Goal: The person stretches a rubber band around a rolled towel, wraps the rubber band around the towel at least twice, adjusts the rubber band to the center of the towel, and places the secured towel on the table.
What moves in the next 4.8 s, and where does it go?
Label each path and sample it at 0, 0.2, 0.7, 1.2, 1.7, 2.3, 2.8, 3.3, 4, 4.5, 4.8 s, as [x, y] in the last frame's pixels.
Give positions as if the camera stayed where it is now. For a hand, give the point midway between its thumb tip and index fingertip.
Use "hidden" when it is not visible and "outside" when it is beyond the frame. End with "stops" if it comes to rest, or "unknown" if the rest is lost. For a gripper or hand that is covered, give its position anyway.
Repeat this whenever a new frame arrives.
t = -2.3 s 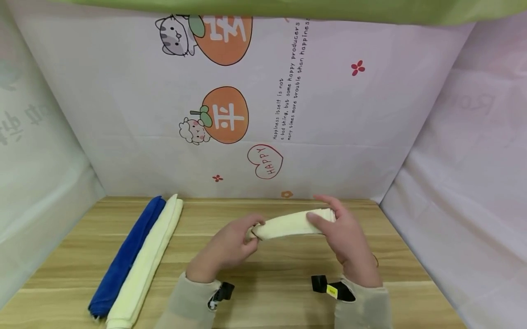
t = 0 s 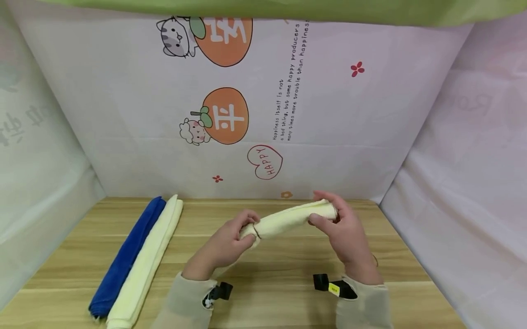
rolled cream towel: [259, 230] [260, 234] [267, 239] [267, 239] [263, 235] [271, 224] [279, 219] [279, 221] [277, 217] [280, 206] [280, 203]
brown rubber band: [257, 232] [258, 236] [266, 241] [266, 240] [259, 236] [271, 224] [281, 219] [281, 221] [281, 217] [283, 206] [283, 203]
left hand: [262, 230] [265, 232] [273, 245] [275, 241] [273, 237] [236, 234] [222, 213] [232, 215] [257, 233] [258, 220] [258, 218]
right hand: [316, 204] [316, 207] [322, 204] [324, 205] [316, 211] [335, 209] [340, 213] [332, 216] [305, 233] [311, 221] [310, 218]

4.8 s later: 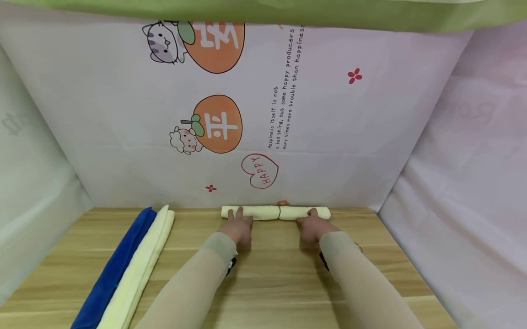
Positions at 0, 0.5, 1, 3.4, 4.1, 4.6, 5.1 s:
rolled cream towel: [142, 265] [142, 265] [142, 265] [191, 267] [209, 280] [210, 280] [207, 283]
left hand: [253, 228] [253, 226] [249, 244] [200, 266] [230, 271] [213, 274] [193, 291]
right hand: [307, 227] [306, 226] [334, 235] [365, 273] [337, 248] [338, 244] [341, 243]

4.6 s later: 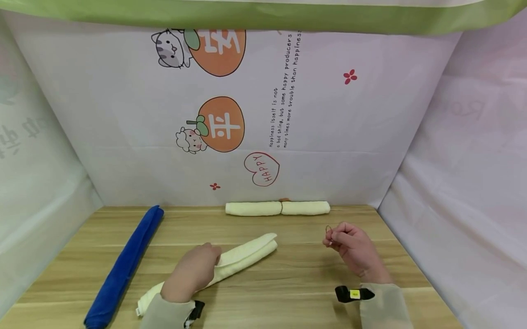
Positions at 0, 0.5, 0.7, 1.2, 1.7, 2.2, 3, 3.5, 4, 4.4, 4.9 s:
rolled cream towel: [216, 269] [213, 271] [216, 269] [209, 274] [208, 274] [208, 275] [222, 270] [227, 271] [228, 272] [226, 280] [224, 281]
brown rubber band: [329, 234] [330, 235] [325, 239] [319, 238] [313, 234] [317, 234] [306, 248] [295, 252] [286, 255] [277, 255] [273, 255]
left hand: [218, 266] [200, 281] [224, 263] [249, 257] [250, 259] [250, 259] [258, 250] [264, 254] [267, 252] [281, 254] [281, 253]
right hand: [337, 236] [340, 235] [336, 234] [326, 233] [317, 230] [321, 227] [301, 239] [288, 248] [287, 253] [279, 254] [277, 253]

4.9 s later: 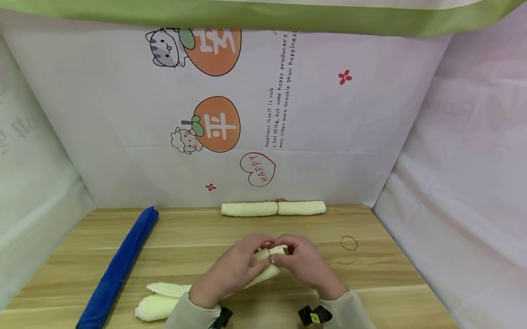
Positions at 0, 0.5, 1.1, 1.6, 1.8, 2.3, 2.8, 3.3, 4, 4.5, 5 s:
rolled cream towel: [220, 282] [224, 280] [228, 272] [228, 272] [229, 276] [227, 270] [220, 274] [219, 273] [223, 276] stops
brown rubber band: [269, 255] [275, 252] [258, 241] [254, 248] [240, 271] [257, 234] [267, 243] [267, 255] [266, 251] [270, 253] [273, 254]
left hand: [278, 253] [275, 250] [253, 230] [249, 229] [256, 235] [239, 224] [260, 249] [267, 256] [269, 250] [271, 251] [276, 252]
right hand: [273, 253] [281, 245] [276, 261] [252, 303] [235, 311] [271, 234] [275, 235] [267, 254] [278, 247] [280, 247] [282, 246]

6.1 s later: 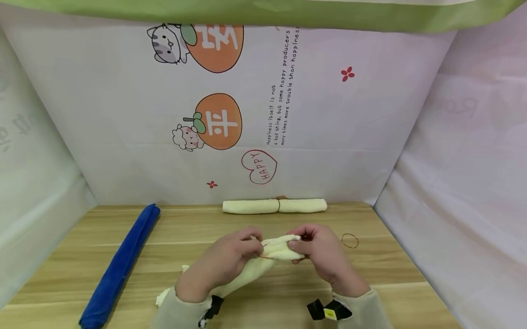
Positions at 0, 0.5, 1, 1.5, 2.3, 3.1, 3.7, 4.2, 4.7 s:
rolled cream towel: [236, 279] [231, 274] [231, 274] [234, 272] [247, 269] [251, 269] [247, 274] [251, 262] [250, 255]
brown rubber band: [264, 255] [266, 249] [273, 253] [279, 256] [280, 253] [277, 250] [269, 256] [279, 246] [285, 243]
left hand: [268, 257] [276, 251] [279, 252] [284, 256] [285, 252] [286, 257] [283, 251] [277, 249] [250, 251]
right hand: [290, 242] [287, 234] [289, 243] [289, 244] [295, 242] [303, 230] [287, 244] [299, 234] [303, 233]

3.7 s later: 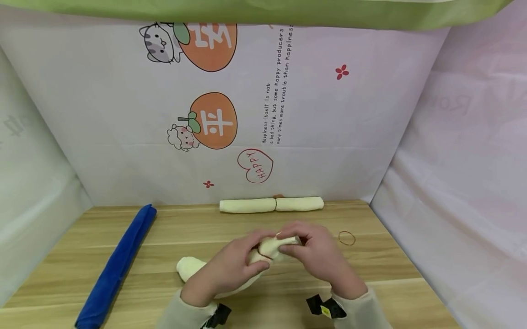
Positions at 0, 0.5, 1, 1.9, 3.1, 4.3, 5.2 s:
rolled cream towel: [243, 273] [247, 261] [246, 255] [240, 268] [245, 262] [244, 269] [254, 253]
brown rubber band: [265, 255] [275, 245] [281, 242] [271, 257] [266, 246] [270, 250] [265, 245]
left hand: [279, 250] [273, 248] [247, 250] [275, 262] [271, 252] [275, 251] [268, 254]
right hand: [282, 243] [295, 233] [299, 231] [287, 237] [292, 230] [289, 232] [300, 224]

